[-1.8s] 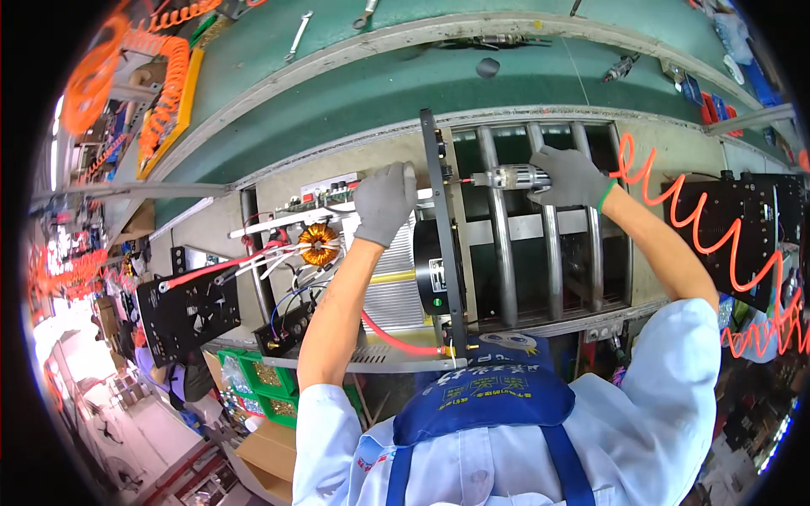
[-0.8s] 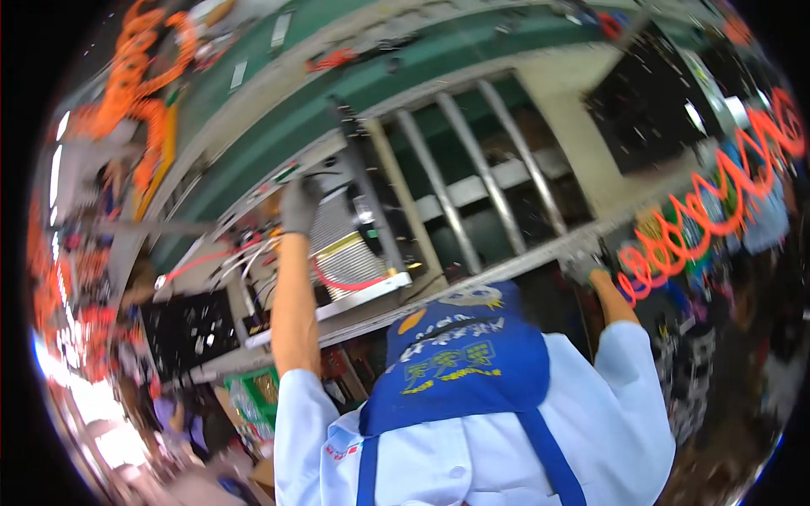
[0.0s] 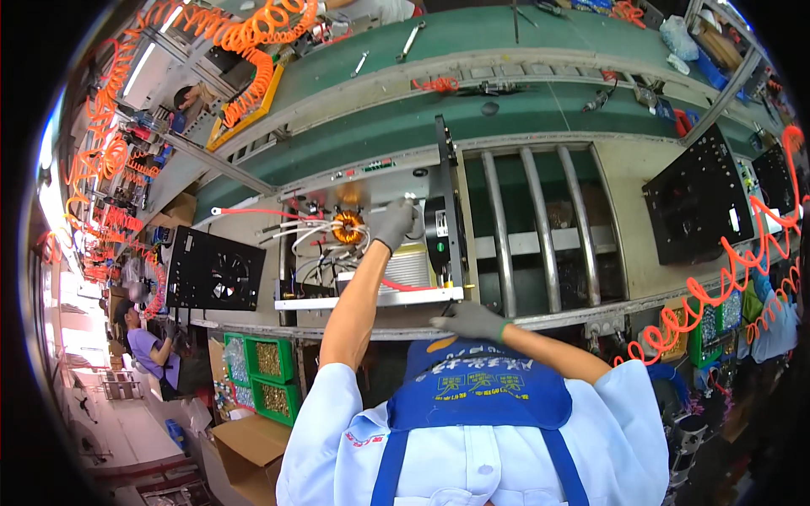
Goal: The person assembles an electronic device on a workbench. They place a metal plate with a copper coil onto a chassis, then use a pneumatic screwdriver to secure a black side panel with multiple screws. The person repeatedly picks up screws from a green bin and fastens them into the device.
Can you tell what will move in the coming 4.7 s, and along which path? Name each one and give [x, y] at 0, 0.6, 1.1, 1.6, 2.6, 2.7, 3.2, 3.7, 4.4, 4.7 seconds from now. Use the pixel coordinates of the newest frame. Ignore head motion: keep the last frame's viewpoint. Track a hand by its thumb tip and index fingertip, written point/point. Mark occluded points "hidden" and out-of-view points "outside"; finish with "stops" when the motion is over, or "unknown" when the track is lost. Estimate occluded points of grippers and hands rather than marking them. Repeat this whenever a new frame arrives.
thin black cable: [448, 307] [518, 297] [517, 291] [452, 277] [449, 245] [435, 240] [429, 187] [428, 192] [425, 207] [425, 207]
left hand: [410, 199]/[416, 204] [423, 177]/[429, 183] [419, 175]/[423, 184] [423, 189]/[436, 196] [440, 191]/[446, 197] [443, 189]/[449, 193] [423, 201]/[433, 201] [453, 238]/[447, 218] [423, 246]/[421, 226] [314, 213]/[307, 202]
right hand: [433, 325]/[454, 321] [556, 312]/[564, 308] [565, 250]/[557, 225] [439, 221]/[435, 212] [439, 184]/[447, 181] [442, 183]/[449, 182] [435, 107]/[436, 107] [434, 136]/[430, 112] [439, 260]/[435, 236] [445, 277]/[445, 253]

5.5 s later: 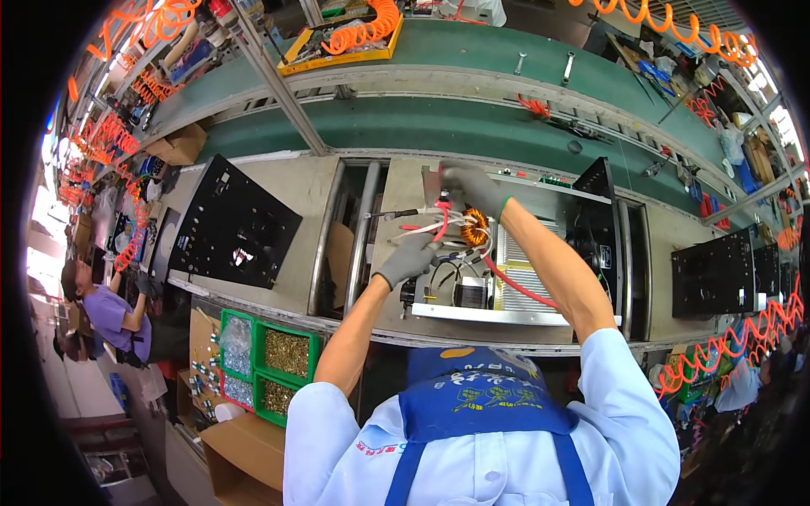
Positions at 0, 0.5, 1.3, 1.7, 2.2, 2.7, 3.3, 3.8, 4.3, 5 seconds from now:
red cable with ring terminal: [443, 215] [425, 236] [450, 238] [436, 233] [444, 229] [461, 222] [455, 218] [455, 213] [467, 210] [449, 235]
left hand: [434, 245]/[436, 247] [442, 214]/[446, 223] [439, 203]/[440, 197] [435, 197]/[434, 193] [442, 202]/[440, 193] [455, 201]/[454, 195] [446, 194]/[446, 188] [448, 196]/[446, 192] [455, 192]/[449, 190] [452, 202]/[451, 193]
right hand: [444, 173]/[437, 169] [434, 234]/[430, 249] [441, 262]/[444, 273] [428, 261]/[434, 276] [446, 276]/[450, 270] [475, 272]/[475, 257] [458, 265]/[463, 251] [466, 240]/[456, 231] [488, 251]/[498, 257] [444, 285]/[450, 296]

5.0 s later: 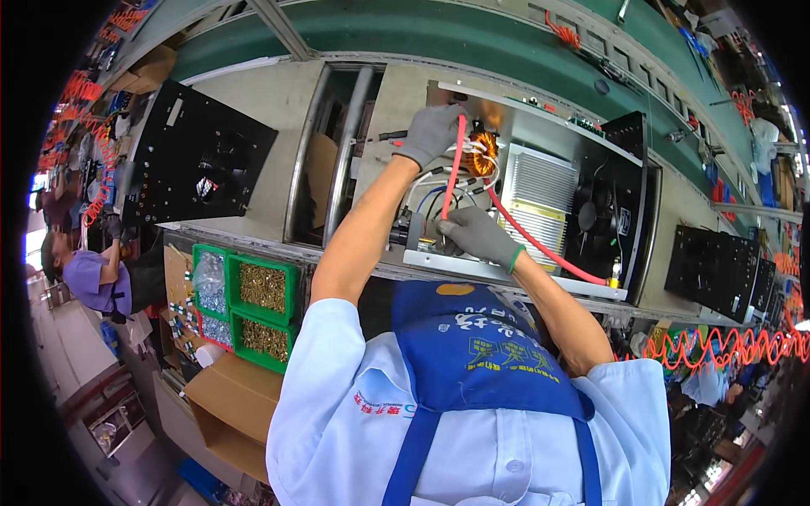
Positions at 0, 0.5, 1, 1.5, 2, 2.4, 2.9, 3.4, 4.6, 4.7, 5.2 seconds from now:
red cable with ring terminal: [454, 168] [436, 164] [439, 173] [433, 172] [416, 170] [433, 163] [380, 127] [372, 127] [346, 149] [342, 148] [375, 146]
left hand: [459, 122]/[460, 112] [453, 122]/[458, 113] [448, 126]/[447, 119] [449, 122]/[457, 123] [428, 116]/[442, 109] [414, 158]/[418, 166] [379, 159]/[374, 168] [368, 182]/[338, 188] [344, 219]/[327, 209] [338, 199]/[313, 199] [362, 215]/[351, 213]
right hand: [440, 224]/[446, 235] [419, 220]/[428, 231] [445, 235]/[453, 238] [415, 228]/[421, 226] [404, 226]/[413, 226] [452, 253]/[457, 244] [562, 364]/[559, 363] [642, 339]/[640, 340] [644, 330]/[642, 330] stops

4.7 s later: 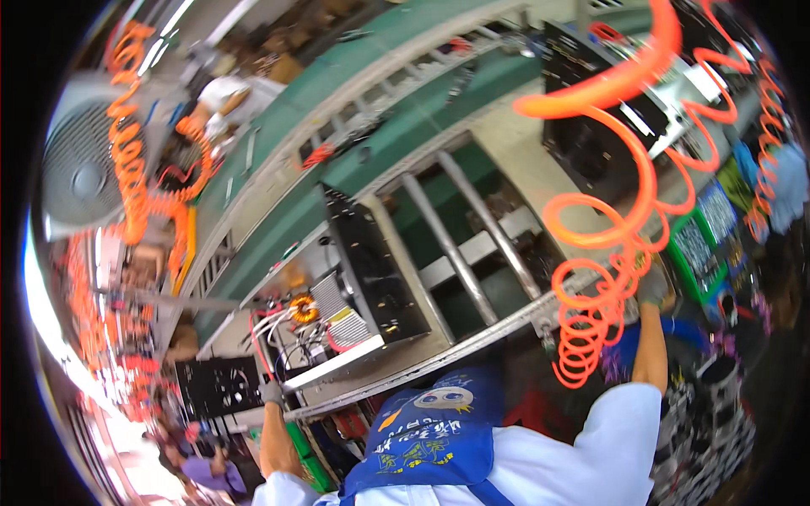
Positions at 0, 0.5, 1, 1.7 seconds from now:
red cable with ring terminal: [261, 350] [261, 344] [269, 343] [280, 338]
left hand: [272, 376]/[267, 381] [275, 380]/[275, 381] [283, 375]/[275, 379] [278, 349]/[288, 350]
right hand: [647, 267]/[647, 265] [649, 267]/[651, 268] [690, 271]/[691, 272] [288, 374]/[288, 369]

